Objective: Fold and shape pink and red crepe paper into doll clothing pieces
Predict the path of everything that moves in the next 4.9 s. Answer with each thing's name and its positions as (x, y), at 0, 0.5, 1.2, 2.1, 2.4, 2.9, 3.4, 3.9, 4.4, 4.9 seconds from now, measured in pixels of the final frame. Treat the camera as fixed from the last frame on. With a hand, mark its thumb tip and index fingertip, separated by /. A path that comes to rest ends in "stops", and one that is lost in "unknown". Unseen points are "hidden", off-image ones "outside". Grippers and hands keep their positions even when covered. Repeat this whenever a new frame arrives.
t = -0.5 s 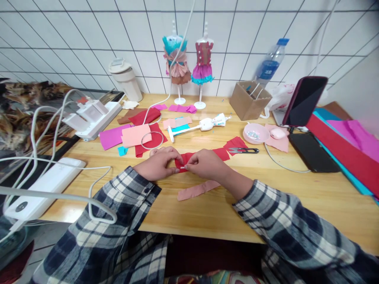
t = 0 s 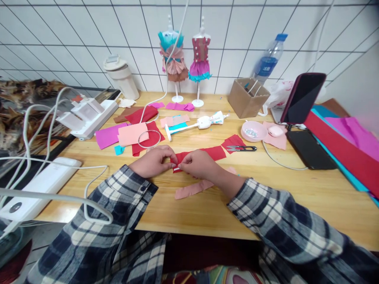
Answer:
red crepe paper strip: (200, 155) (199, 155) (199, 155) (190, 157) (190, 157) (190, 158) (191, 158) (196, 156) stops
thin white tape backing strip: (177, 169) (178, 167) (179, 169) (184, 169) (185, 168) (187, 167) (186, 168) (190, 166) (196, 163) (196, 163)
left hand: (175, 165)/(176, 165) (180, 170)/(176, 165) (178, 170)/(178, 163) (182, 166)/(190, 161) (181, 168)/(187, 162) (179, 167)/(186, 161) (179, 168)/(186, 161) (188, 182)/(194, 163) (187, 184)/(194, 163) (186, 186)/(193, 163)
right hand: (180, 167)/(183, 173) (180, 167)/(182, 172) (182, 163)/(192, 169) (190, 164)/(194, 169) (190, 165)/(193, 168) (193, 162)/(201, 168) (193, 164)/(199, 168) (192, 163)/(201, 165) (196, 160)/(205, 160) (198, 154)/(205, 154)

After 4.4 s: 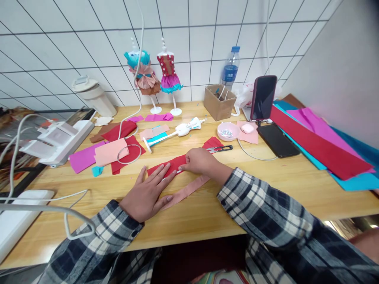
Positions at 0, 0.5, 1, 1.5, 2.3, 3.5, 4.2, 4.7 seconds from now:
red crepe paper strip: (176, 164) (175, 164) (175, 159) (192, 153) (179, 153) (181, 157) stops
thin white tape backing strip: (179, 171) (179, 171) (173, 167) (191, 163) (179, 162) (182, 165) stops
left hand: (172, 194)/(177, 171) (171, 197)/(176, 172) (152, 169)/(145, 147) (181, 166)/(181, 169) (176, 160)/(181, 166) (184, 168)/(181, 173) (184, 168)/(179, 174) (183, 168)/(178, 175)
right hand: (179, 168)/(189, 167) (180, 162)/(187, 161) (183, 166)/(184, 162) (203, 158)/(198, 145) (188, 159)/(187, 161) (186, 164)/(184, 165) stops

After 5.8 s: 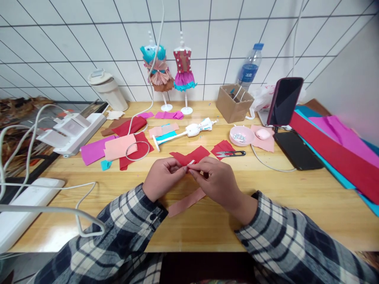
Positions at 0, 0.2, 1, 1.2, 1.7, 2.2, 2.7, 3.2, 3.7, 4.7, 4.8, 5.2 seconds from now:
red crepe paper strip: (191, 157) (191, 157) (191, 157) (191, 155) (189, 143) (173, 136) (153, 137) (151, 140) (161, 150) (195, 166) stops
pink crepe paper strip: (192, 198) (192, 198) (192, 198) (192, 198) (192, 198) (192, 198) (192, 198) (192, 198) (192, 198) (192, 198) (192, 198) (180, 210)
thin white tape backing strip: (191, 163) (191, 163) (193, 164) (193, 163) (196, 153) (199, 147) (213, 119) (238, 94) hidden hidden hidden hidden
left hand: (190, 168)/(187, 172) (189, 168)/(188, 173) (192, 171)/(185, 178) (192, 171)/(191, 170) (170, 153)/(173, 154) (147, 147)/(147, 149) (133, 149)/(141, 144) (137, 153)/(142, 149) (140, 161)/(140, 164) (176, 178)/(181, 176) (176, 178)/(182, 175) (166, 171)/(169, 167)
right hand: (192, 171)/(188, 169) (193, 170)/(189, 169) (195, 170)/(194, 173) (195, 168)/(196, 171) (204, 154)/(206, 156) (213, 148)/(215, 151) (230, 113)/(233, 115) (243, 96)/(244, 99) (203, 137)/(187, 143) (213, 158)/(204, 142) (213, 155)/(206, 142) (187, 205)/(189, 195)

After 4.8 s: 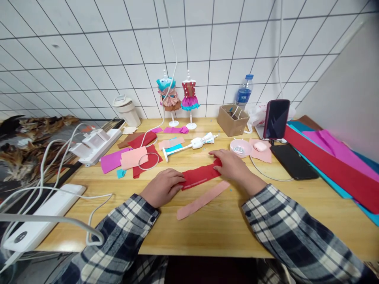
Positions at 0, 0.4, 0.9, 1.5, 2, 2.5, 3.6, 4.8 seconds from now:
pink crepe paper strip: (204, 200) (188, 212) (194, 199) (197, 194) (188, 192) (186, 193) (185, 194) (197, 188)
left hand: (183, 185)/(188, 182) (176, 178)/(178, 174) (188, 204)/(186, 202) (183, 184)/(183, 184) (185, 187)/(184, 184) (184, 187)/(183, 183) (186, 192)/(183, 182) (184, 191)/(182, 183)
right hand: (217, 165)/(210, 153) (194, 211)/(195, 201) (202, 199)/(196, 194) (197, 189)/(197, 190) (190, 189)/(192, 187) (191, 190)/(194, 187) (189, 191)/(194, 187) (211, 183)/(213, 180)

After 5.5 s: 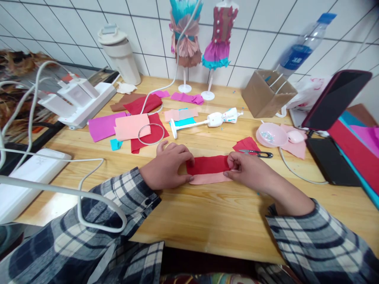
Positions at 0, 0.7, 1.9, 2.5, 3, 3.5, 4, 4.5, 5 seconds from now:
red crepe paper strip: (210, 165) (218, 161) (233, 161) (227, 162) (232, 161) stops
pink crepe paper strip: (211, 178) (226, 175) (230, 168) (202, 167) (198, 160) (190, 161) (187, 162) (195, 168) (195, 168)
left hand: (192, 177)/(191, 166) (217, 216)/(227, 177) (219, 195)/(224, 171) (209, 166)/(204, 163) (217, 199)/(231, 171) (217, 201)/(226, 170) (216, 203)/(226, 171) (141, 138)/(139, 133) (145, 136)/(143, 136)
right hand: (227, 173)/(233, 169) (233, 169)/(237, 165) (238, 172)/(232, 162) (229, 169)/(224, 167) (232, 168)/(230, 167) (237, 169)/(240, 166) (242, 168)/(246, 164) (251, 151)/(248, 148) (249, 154)/(242, 149)

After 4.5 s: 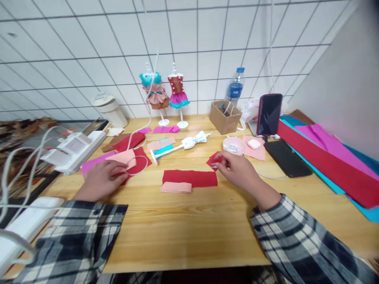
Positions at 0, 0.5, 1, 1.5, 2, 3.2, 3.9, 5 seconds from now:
thin white tape roll: (136, 165) (135, 164) (197, 176) (199, 178) (192, 173) (186, 176) (199, 182) (201, 180)
left hand: (129, 171)/(128, 167) (132, 169)/(131, 170) (190, 192)/(191, 192) (194, 195)/(202, 199) (189, 190)/(199, 189) (190, 187)/(194, 189) (194, 200)/(200, 192) (194, 195)/(202, 193)
right hand: (218, 164)/(216, 161) (217, 167)/(213, 164) (206, 173)/(197, 162) (210, 169)/(204, 160) (195, 193)/(203, 171) (196, 187)/(194, 183) (208, 174)/(199, 167) (208, 171)/(204, 166)

